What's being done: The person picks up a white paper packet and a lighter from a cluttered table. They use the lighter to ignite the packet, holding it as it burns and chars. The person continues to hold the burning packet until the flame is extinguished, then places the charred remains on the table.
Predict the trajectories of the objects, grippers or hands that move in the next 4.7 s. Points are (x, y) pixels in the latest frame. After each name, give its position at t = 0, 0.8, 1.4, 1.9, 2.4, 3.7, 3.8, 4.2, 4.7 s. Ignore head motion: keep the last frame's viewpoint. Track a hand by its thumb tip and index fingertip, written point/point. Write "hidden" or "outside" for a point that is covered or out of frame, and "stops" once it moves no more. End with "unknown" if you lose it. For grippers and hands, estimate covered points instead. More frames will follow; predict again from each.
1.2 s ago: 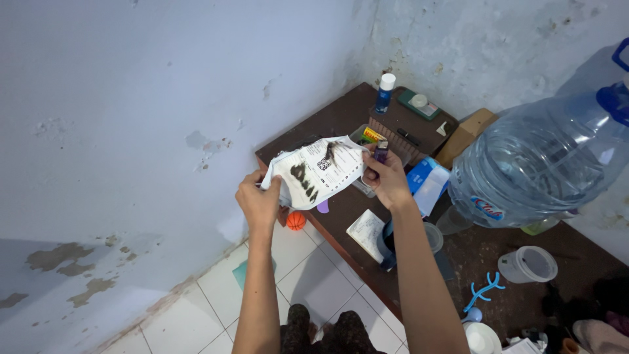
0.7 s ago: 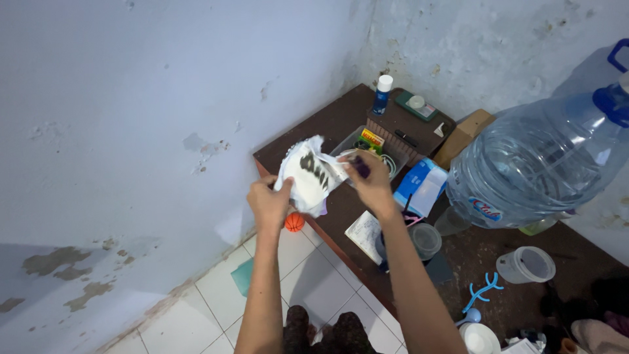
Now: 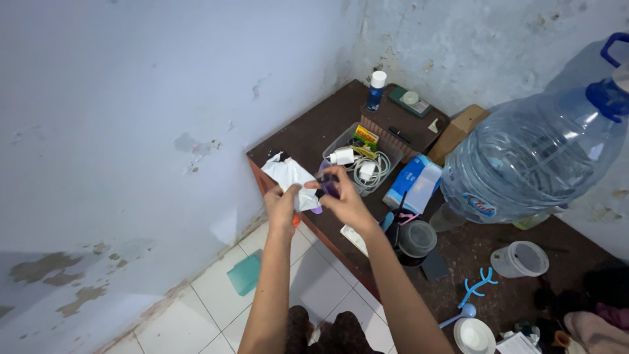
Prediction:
white scorched packet with shipping label: (293, 182) (358, 158) (362, 140) (351, 134) (380, 134) (441, 222) (441, 226) (433, 246) (428, 248)
purple lighter: (329, 185) (428, 138) (404, 122) (399, 124) (390, 114) stops
left hand: (298, 185)/(299, 188) (364, 166)/(356, 162) (364, 142)/(359, 139) (352, 136)/(347, 133) (376, 145)/(370, 135) (404, 225)/(405, 228) (425, 232)/(427, 234) (436, 238)/(429, 234) (428, 239)/(424, 231)
right hand: (322, 200)/(321, 175) (433, 147)/(437, 145) (410, 126)/(416, 126) (405, 125)/(414, 125) (387, 134)/(390, 106) (441, 241)/(458, 235) (438, 245)/(452, 234) (440, 257)/(446, 242) outside

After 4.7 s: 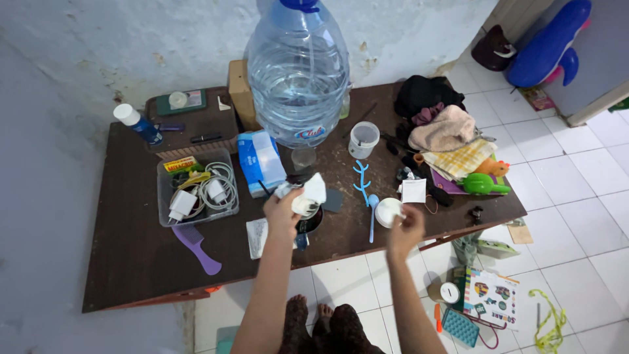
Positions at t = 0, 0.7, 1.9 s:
white scorched packet with shipping label: (308, 196) (373, 202) (364, 195)
small white square paper: (414, 191) (415, 168) (434, 175)
left hand: (300, 191)/(293, 187) (368, 197)/(362, 193) (360, 192)/(356, 192)
right hand: (397, 216)/(404, 207) (394, 178)/(415, 163) (414, 183)/(421, 187)

